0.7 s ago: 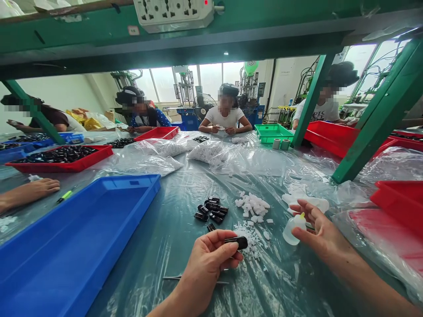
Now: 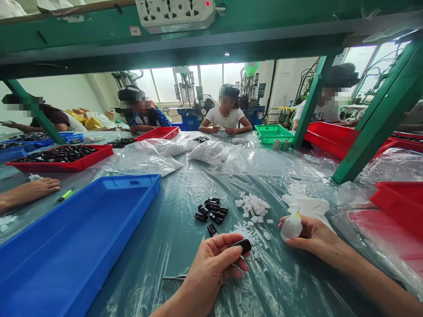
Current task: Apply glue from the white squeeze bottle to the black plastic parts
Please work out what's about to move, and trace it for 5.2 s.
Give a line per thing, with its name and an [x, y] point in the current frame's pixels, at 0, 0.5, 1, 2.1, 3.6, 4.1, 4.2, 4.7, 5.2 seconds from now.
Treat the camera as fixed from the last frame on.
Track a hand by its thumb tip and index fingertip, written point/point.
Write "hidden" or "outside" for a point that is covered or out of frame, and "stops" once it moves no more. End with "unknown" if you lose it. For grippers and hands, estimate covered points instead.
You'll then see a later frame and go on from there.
black plastic part: [242, 247] [249, 257] [252, 262] [255, 265] [259, 271] [261, 278] [262, 279] [264, 284] [265, 285]
white squeeze glue bottle: [291, 227] [283, 241] [282, 243] [282, 245] [286, 245] [287, 247] stops
left hand: [246, 245]/[243, 239] [257, 263]/[247, 254] [258, 268]/[248, 257] [263, 274]/[252, 262] [266, 282]/[258, 267] [270, 290]/[260, 272] [271, 291]/[261, 274] [271, 296]/[264, 278] [271, 294]/[265, 278]
right hand: [284, 236]/[280, 225] [294, 243]/[273, 226] [300, 241]/[275, 224] [302, 236]/[278, 226] [304, 234]/[281, 227] [305, 237]/[281, 232] [305, 237]/[282, 233] [304, 239]/[281, 233] [305, 241]/[282, 235]

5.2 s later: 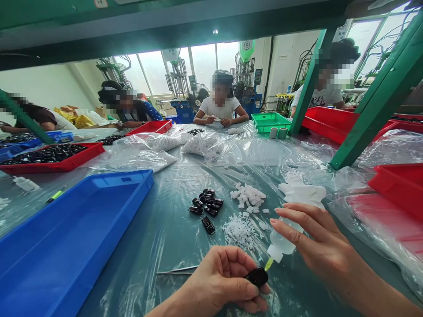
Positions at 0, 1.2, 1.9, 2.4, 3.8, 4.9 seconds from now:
black plastic part: [257, 277] [254, 263] [247, 260] [242, 257] [240, 263] [245, 268]
white squeeze glue bottle: [283, 240] [288, 243] [282, 236] [286, 221] stops
left hand: [263, 287]/[258, 270] [252, 269]/[248, 259] [256, 268]/[248, 257] [250, 261]/[237, 253] [248, 248]/[243, 247] [257, 268]/[249, 262]
right hand: [299, 231]/[275, 226] [308, 236]/[283, 224] [297, 232]/[271, 222] [277, 229]/[275, 215] [263, 259]/[259, 263] [260, 254]/[255, 263]

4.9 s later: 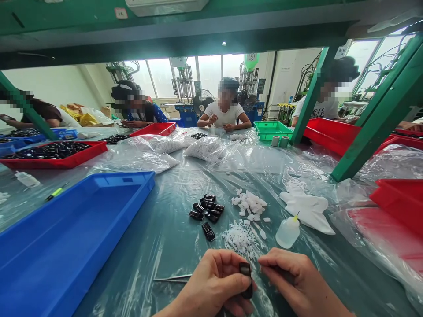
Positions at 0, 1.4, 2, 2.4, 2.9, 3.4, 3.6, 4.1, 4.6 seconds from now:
black plastic part: [246, 278] [252, 280] [253, 280] [251, 283] [239, 267] [249, 279] [252, 283] [255, 287] [256, 289]
white squeeze glue bottle: [288, 232] [288, 232] [288, 232] [288, 232] [288, 232] [286, 236] [284, 249] [283, 255] [284, 259]
left hand: [258, 278]/[250, 272] [256, 272]/[255, 268] [257, 272]/[256, 269] [257, 276]/[255, 276] [255, 267]/[240, 248] [265, 299]/[247, 273] [268, 305]/[249, 280] [270, 307]/[254, 290] [269, 310]/[254, 293]

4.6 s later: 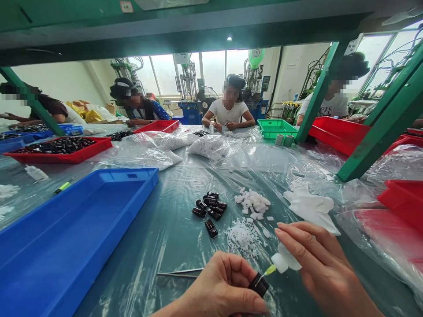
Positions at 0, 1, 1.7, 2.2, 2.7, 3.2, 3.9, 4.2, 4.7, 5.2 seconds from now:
black plastic part: [259, 286] [259, 287] [259, 289] [259, 290] [263, 296] [263, 296] [262, 294] [260, 292] [256, 288] [255, 291]
white squeeze glue bottle: [288, 257] [289, 260] [290, 262] [290, 262] [290, 262] [290, 261] [291, 263] [291, 263] [293, 254] [292, 243]
left hand: [273, 307]/[257, 290] [274, 308]/[258, 291] [272, 309]/[260, 294] [272, 312]/[260, 295] outside/[261, 300] outside/[264, 304] outside/[262, 300] outside/[261, 299] [271, 313]/[261, 293] [269, 312]/[262, 290]
right hand: [306, 246]/[276, 234] [306, 247]/[277, 237] [303, 250]/[276, 239] [303, 253]/[277, 241] [301, 256]/[277, 240] [302, 252]/[277, 239] [303, 251]/[278, 238] [304, 251]/[277, 240] [311, 242]/[279, 233] [291, 240]/[276, 226]

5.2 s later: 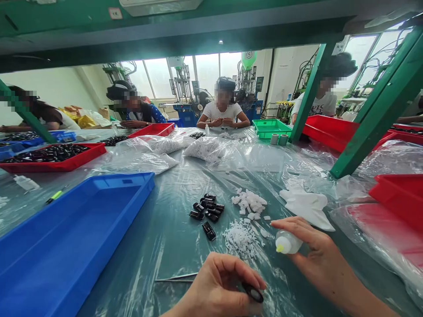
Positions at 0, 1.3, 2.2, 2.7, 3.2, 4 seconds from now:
white squeeze glue bottle: [288, 242] [286, 260] [288, 260] [290, 264] stops
right hand: [287, 239]/[272, 226] [300, 243]/[275, 238] [305, 242]/[277, 237] [304, 246]/[278, 240] [303, 262]/[278, 243] [306, 256]/[279, 243]

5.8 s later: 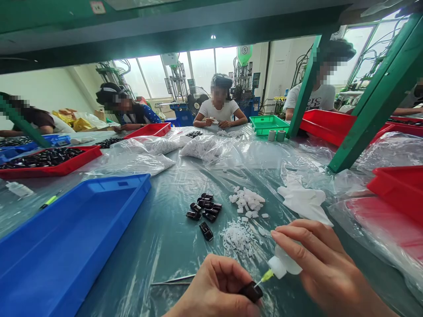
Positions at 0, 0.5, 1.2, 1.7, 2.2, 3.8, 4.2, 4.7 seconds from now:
black plastic part: [251, 292] [253, 292] [251, 298] [251, 303] [243, 270] [234, 262] [238, 261] [239, 262]
white squeeze glue bottle: [285, 262] [283, 264] [291, 240] [287, 230] stops
left hand: [263, 316]/[257, 295] outside/[259, 299] outside/[259, 297] outside/[258, 300] [254, 283]/[246, 273] [237, 248]/[236, 255] [232, 239]/[237, 253] [231, 240]/[238, 254]
right hand: [301, 242]/[273, 238] [298, 254]/[273, 239] [290, 236]/[275, 224] [278, 236]/[273, 222] [278, 236]/[274, 221] unknown

